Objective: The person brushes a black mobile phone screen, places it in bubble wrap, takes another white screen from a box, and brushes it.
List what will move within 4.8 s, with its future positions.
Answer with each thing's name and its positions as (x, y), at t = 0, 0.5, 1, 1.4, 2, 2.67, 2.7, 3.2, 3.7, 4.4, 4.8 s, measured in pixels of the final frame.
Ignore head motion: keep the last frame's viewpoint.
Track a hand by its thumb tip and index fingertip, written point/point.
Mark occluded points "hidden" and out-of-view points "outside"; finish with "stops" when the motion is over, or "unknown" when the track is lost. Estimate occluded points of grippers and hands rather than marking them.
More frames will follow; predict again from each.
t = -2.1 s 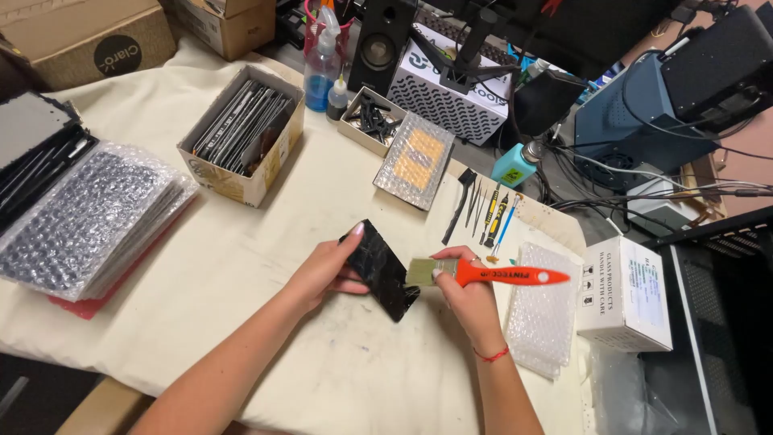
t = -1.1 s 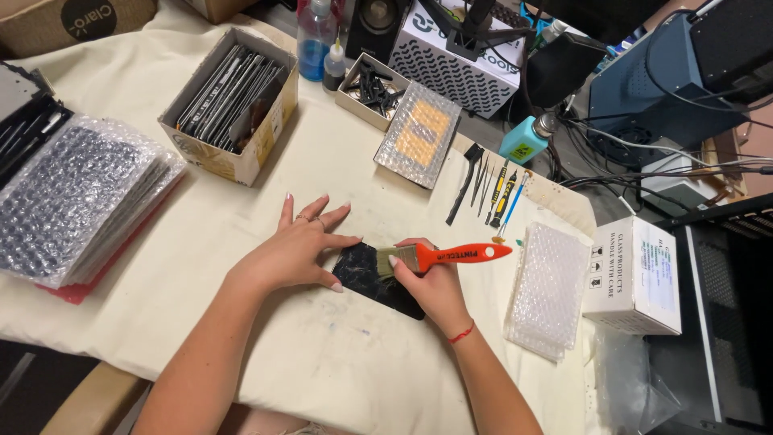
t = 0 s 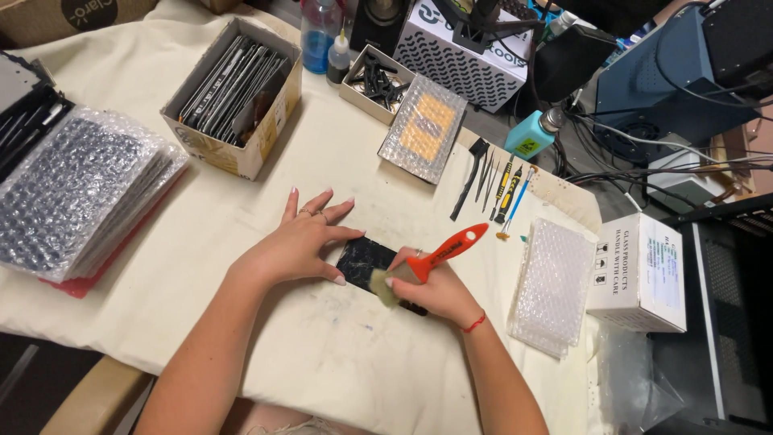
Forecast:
cracked black phone screen: (378, 272) (381, 275) (376, 267) (382, 275) (374, 265) (372, 267) (376, 272) (372, 261) (378, 271) (390, 274) (395, 274)
red-handled paintbrush: (426, 262) (442, 258) (423, 258) (444, 254) (420, 257) (412, 246) (421, 240) (405, 256) (420, 246) (464, 264) (485, 275)
right hand: (393, 284)/(390, 270) (397, 255)/(403, 247) (391, 286)/(387, 279) (402, 255)/(407, 250) (379, 275)/(380, 263) (374, 259)/(375, 248) (379, 253)/(381, 242) (366, 278)/(367, 266) (379, 256)/(382, 248) (414, 270)/(418, 258) (442, 291)/(438, 277)

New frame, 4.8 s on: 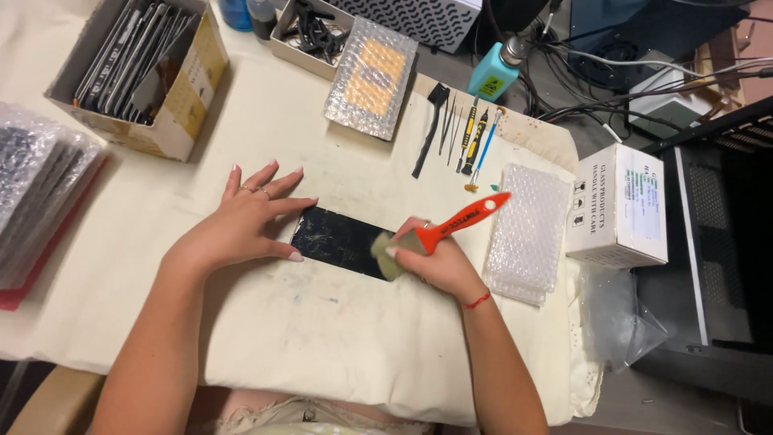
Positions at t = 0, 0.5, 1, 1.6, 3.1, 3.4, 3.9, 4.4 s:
cracked black phone screen: (347, 243) (349, 244) (348, 244) (345, 245) (343, 243) (342, 244) (341, 253) (338, 258)
red-handled paintbrush: (440, 232) (437, 237) (445, 231) (437, 229) (460, 224) (436, 251) (434, 237) (434, 237)
left hand: (304, 263)/(311, 205) (306, 264)/(312, 204) (305, 263)/(312, 205) (305, 263)/(310, 207) (299, 266)/(310, 210) (299, 267)/(305, 210) (303, 269)/(302, 214) (329, 161)/(335, 125)
right hand: (398, 254)/(395, 240) (409, 275)/(402, 265) (406, 266)/(404, 261) (389, 225)/(395, 218) (419, 243)/(425, 238) (426, 270)/(449, 264) (361, 275)/(386, 238) (356, 275)/(375, 253)

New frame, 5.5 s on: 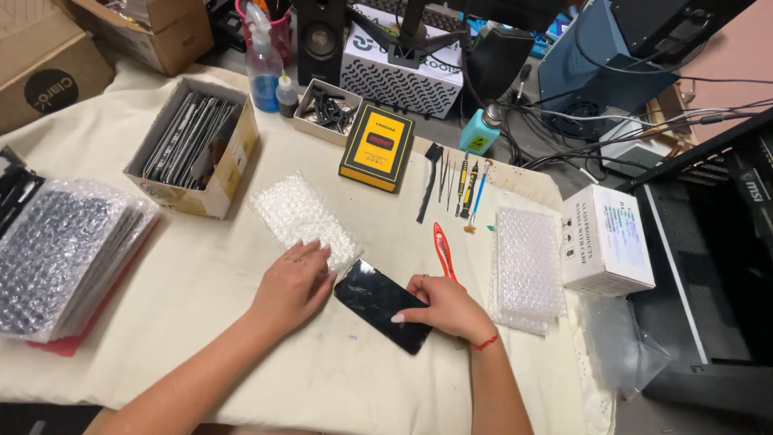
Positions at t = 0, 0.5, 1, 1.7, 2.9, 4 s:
cracked black phone screen: (383, 306) (397, 281) (374, 288) (342, 268) (323, 253) (172, 296)
bubble wrap sleeve: (307, 224) (298, 219) (301, 217) (299, 229) (319, 251) (172, 299)
left hand: (334, 276)/(323, 272) (320, 259)/(320, 255) (323, 257)/(321, 256) (327, 270)/(322, 274) (355, 308)/(355, 299) (144, 328)/(153, 326)
right hand: (400, 318)/(412, 304) (412, 284)/(416, 278) (392, 283)/(394, 281) (366, 295)/(360, 268) (367, 291)/(364, 277) (363, 292)/(363, 287)

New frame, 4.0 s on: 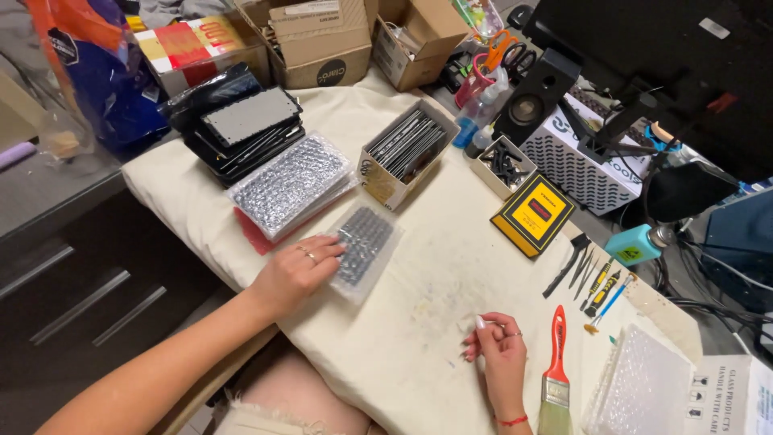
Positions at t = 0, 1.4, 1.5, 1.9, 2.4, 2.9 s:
cracked black phone screen: (360, 247) (343, 233) stops
bubble wrap sleeve: (360, 249) (344, 235) stops
bubble wrap sleeve: (646, 389) (638, 384) (638, 386) (645, 387) (594, 269) (546, 204)
left hand: (335, 260)/(337, 261) (485, 409)/(502, 373) (494, 415)/(509, 378) (511, 396)/(532, 365) (516, 395)/(531, 360) (520, 315)/(514, 341)
right hand: (480, 324)/(481, 320) (664, 409)/(675, 431) (658, 411)/(673, 434) (676, 423)/outside (601, 303)/(618, 311) (546, 220)/(571, 230)

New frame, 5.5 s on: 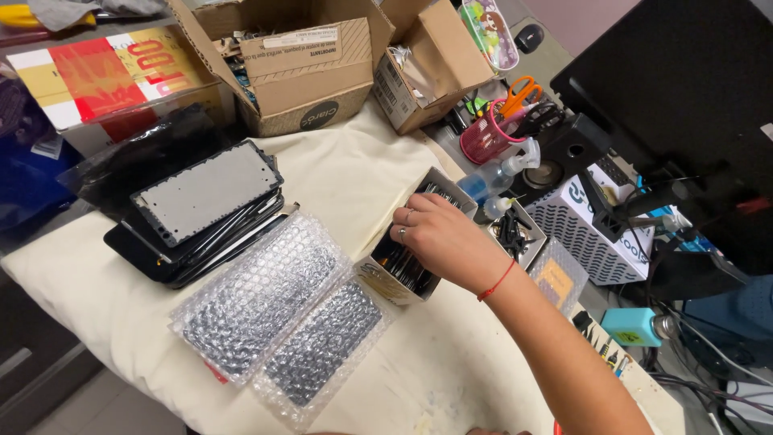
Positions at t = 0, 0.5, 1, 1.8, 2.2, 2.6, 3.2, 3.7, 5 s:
red-handled paintbrush: (557, 428) (557, 428) (557, 428) (557, 428) outside outside outside outside outside
black phone screen: hidden hidden (483, 316) outside outside outside outside outside outside
right hand: (406, 242)/(403, 242) (408, 238)/(416, 244) (521, 363)/(509, 350) outside outside outside outside outside outside/(526, 431)

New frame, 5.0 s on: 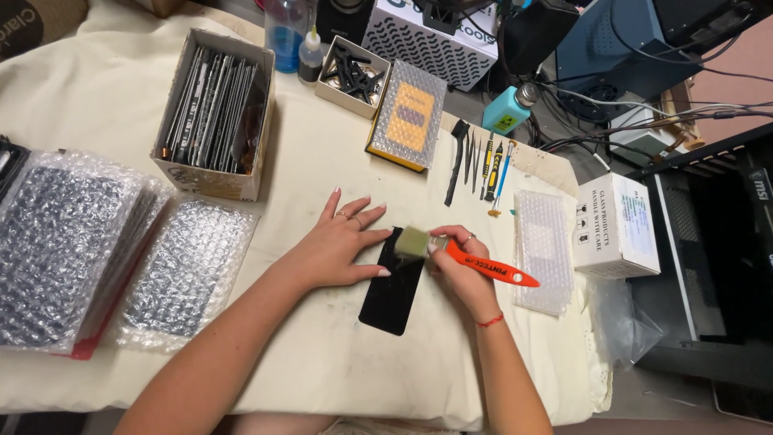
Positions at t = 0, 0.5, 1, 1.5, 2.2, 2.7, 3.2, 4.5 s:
red-handled paintbrush: (464, 259) (453, 260) (473, 272) (469, 300) (448, 307) (452, 314) (460, 314) (464, 284)
left hand: (387, 272)/(391, 234) (387, 279)/(389, 228) (387, 278)/(389, 230) (389, 273)/(389, 231) (387, 265)/(389, 231) (385, 260)/(389, 234) stops
right hand: (432, 249)/(430, 236) (419, 260)/(411, 250) (440, 261)/(433, 256) (441, 279)/(435, 268) (420, 287)/(413, 274) (425, 309)/(406, 298) (430, 296)/(424, 286) (436, 263)/(431, 253)

